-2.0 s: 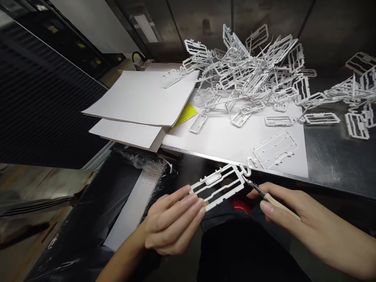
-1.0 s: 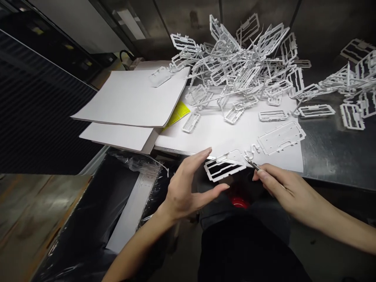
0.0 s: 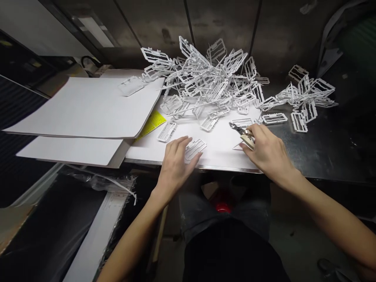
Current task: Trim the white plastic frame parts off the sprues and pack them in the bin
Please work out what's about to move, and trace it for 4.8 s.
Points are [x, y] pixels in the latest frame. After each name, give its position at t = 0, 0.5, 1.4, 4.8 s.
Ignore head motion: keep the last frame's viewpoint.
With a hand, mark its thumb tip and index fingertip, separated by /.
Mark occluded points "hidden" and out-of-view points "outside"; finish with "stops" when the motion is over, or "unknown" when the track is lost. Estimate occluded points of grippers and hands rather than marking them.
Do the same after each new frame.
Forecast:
cream-handled cutting pliers: [244, 136] [270, 128] [243, 169] [268, 156]
white plastic frame: [194, 150] [183, 151] stops
white plastic frame: [246, 151] [231, 165] [208, 161] [183, 149]
white plastic sprue: [249, 151] [258, 164] [232, 146] hidden
left hand: [198, 154]/[192, 139] [227, 181]/[238, 166] [213, 174]/[204, 150] [204, 166]/[199, 147]
right hand: [247, 143]/[249, 134] [246, 155]/[258, 148] [234, 172]/[244, 185] outside

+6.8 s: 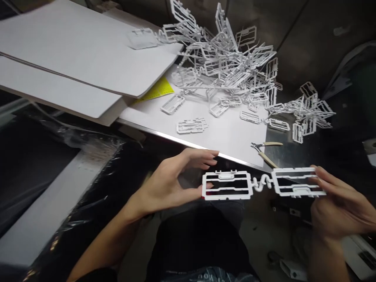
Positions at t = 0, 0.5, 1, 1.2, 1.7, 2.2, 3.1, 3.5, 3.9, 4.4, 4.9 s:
cream-handled cutting pliers: [264, 151] [264, 151] [264, 163] [256, 173] [252, 173] [255, 161] [340, 133] [310, 157] [284, 167] [281, 165] [276, 160]
white plastic frame: [227, 186] [213, 167] [204, 154] [209, 154] [220, 161] [226, 152] [199, 142] stops
white plastic frame: [298, 182] [262, 150] [260, 132] [264, 131] [272, 144] [268, 141] [243, 156] [237, 148] [237, 147] [239, 150] [238, 152]
white plastic sprue: [263, 183] [240, 157] [233, 142] [237, 142] [247, 151] [251, 143] [283, 158] [265, 134] [265, 135] [266, 140] [260, 140]
left hand: [209, 189]/[215, 159] [212, 175]/[210, 155] [205, 167]/[201, 144] [209, 166]/[207, 143] [216, 172]/[218, 149] [224, 161]/[225, 143] [244, 183]/[259, 163] [239, 160]/[241, 133] [236, 158]/[241, 134] [237, 161]/[242, 136] [239, 162]/[239, 137]
right hand: [309, 177]/[310, 179] [272, 164]/[286, 138] [264, 169]/[264, 163] [249, 179]/[246, 177] [245, 178]/[243, 180] [249, 163]/[253, 175] [283, 147]/[304, 145] [293, 161]/[286, 151] [273, 171]/[270, 166] [269, 169]/[266, 165] [266, 164]/[266, 167]

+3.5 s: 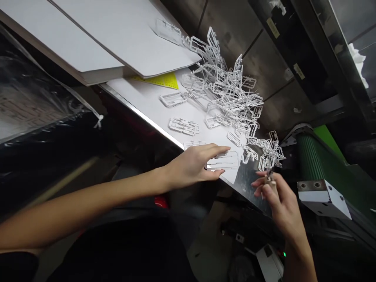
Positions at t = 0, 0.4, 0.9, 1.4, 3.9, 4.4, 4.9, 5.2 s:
cream-handled cutting pliers: [271, 181] [253, 185] [251, 183] [248, 179] [234, 175] stops
white plastic frame: [194, 145] [194, 145] [194, 145] [194, 145] hidden [195, 125] [191, 125] [189, 121]
white plastic frame: [223, 161] [225, 159] [225, 162] [223, 164] hidden [195, 124] [191, 124] [189, 122]
right hand: [261, 181]/[257, 173] [246, 186]/[242, 182] [244, 184]/[240, 181] [242, 180]/[239, 183] unknown

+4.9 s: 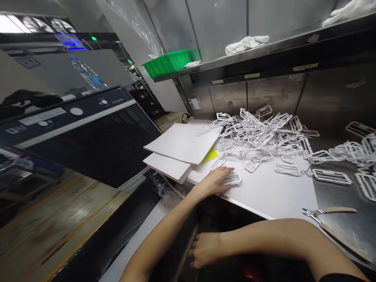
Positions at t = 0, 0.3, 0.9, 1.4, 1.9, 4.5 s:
white plastic frame: [231, 179] [230, 178] [233, 178] [234, 178] [232, 180] [109, 268]
white plastic frame: [233, 178] [231, 177] [233, 177] [234, 177] [233, 179] [109, 266]
left hand: [230, 185]/[233, 170] [224, 185]/[231, 170] [230, 185]/[233, 173] [231, 184]/[234, 173] [229, 186]/[229, 175] [116, 269]/[111, 270]
right hand: [200, 262]/[201, 264] [201, 274]/[203, 276] [203, 273]/[204, 275] [202, 272]/[204, 275] [202, 274]/[204, 278] unknown

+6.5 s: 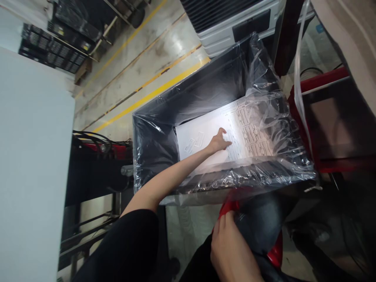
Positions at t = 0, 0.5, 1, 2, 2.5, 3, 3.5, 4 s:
left hand: [231, 141]/[226, 137] [229, 142]/[226, 137] [217, 140]/[212, 131] [220, 121]/[216, 119] [221, 122]/[216, 120] [222, 122]/[217, 120] stops

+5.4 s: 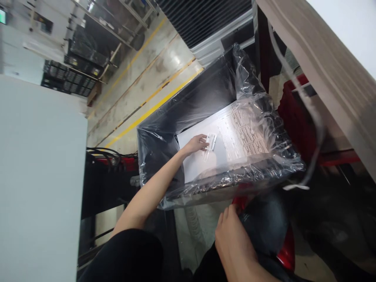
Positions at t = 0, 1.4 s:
white plastic frame: [210, 142] [222, 157]
left hand: [210, 141]/[209, 139] [225, 161]/[222, 158]

